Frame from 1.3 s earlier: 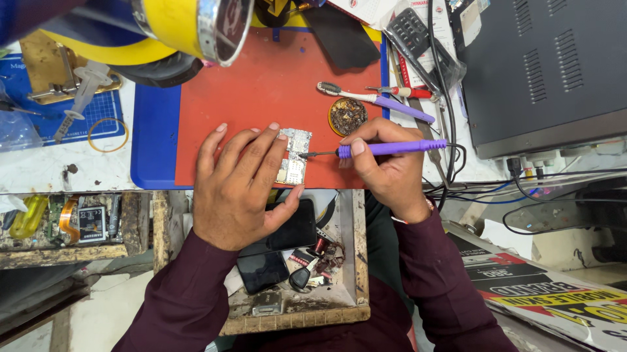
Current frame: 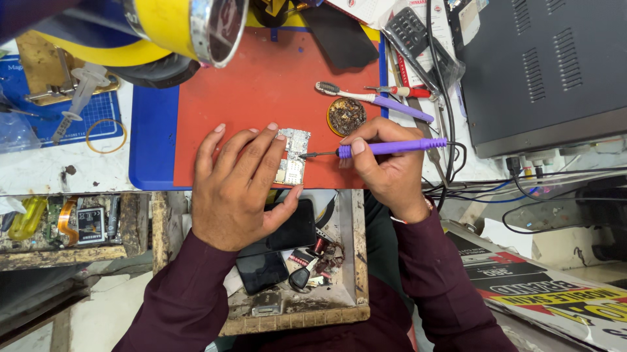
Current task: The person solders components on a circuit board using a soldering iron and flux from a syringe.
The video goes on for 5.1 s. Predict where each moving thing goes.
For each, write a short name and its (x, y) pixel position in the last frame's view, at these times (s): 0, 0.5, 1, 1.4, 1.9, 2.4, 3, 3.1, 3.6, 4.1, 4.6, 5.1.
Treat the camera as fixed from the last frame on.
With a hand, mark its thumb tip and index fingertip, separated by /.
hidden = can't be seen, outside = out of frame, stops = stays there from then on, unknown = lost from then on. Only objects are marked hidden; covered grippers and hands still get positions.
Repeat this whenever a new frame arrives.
left hand: (296, 186)/(279, 139) (296, 186)/(279, 139) (297, 186)/(279, 139) (295, 187)/(279, 139) (296, 186)/(279, 140) (297, 187)/(280, 140) (296, 186)/(279, 139) (296, 186)/(279, 139) (297, 187)/(280, 138) (297, 187)/(280, 139) (304, 190)/(276, 136) (309, 190)/(270, 143)

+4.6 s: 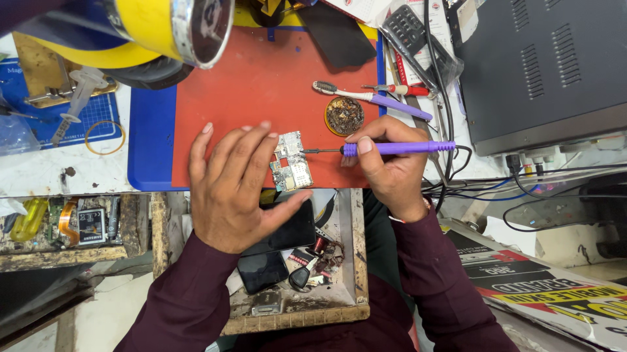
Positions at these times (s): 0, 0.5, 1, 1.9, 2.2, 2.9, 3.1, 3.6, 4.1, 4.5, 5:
left hand: (302, 189)/(273, 135) (306, 189)/(266, 142) (300, 184)/(271, 148) (301, 186)/(269, 147) (298, 187)/(275, 138) stops

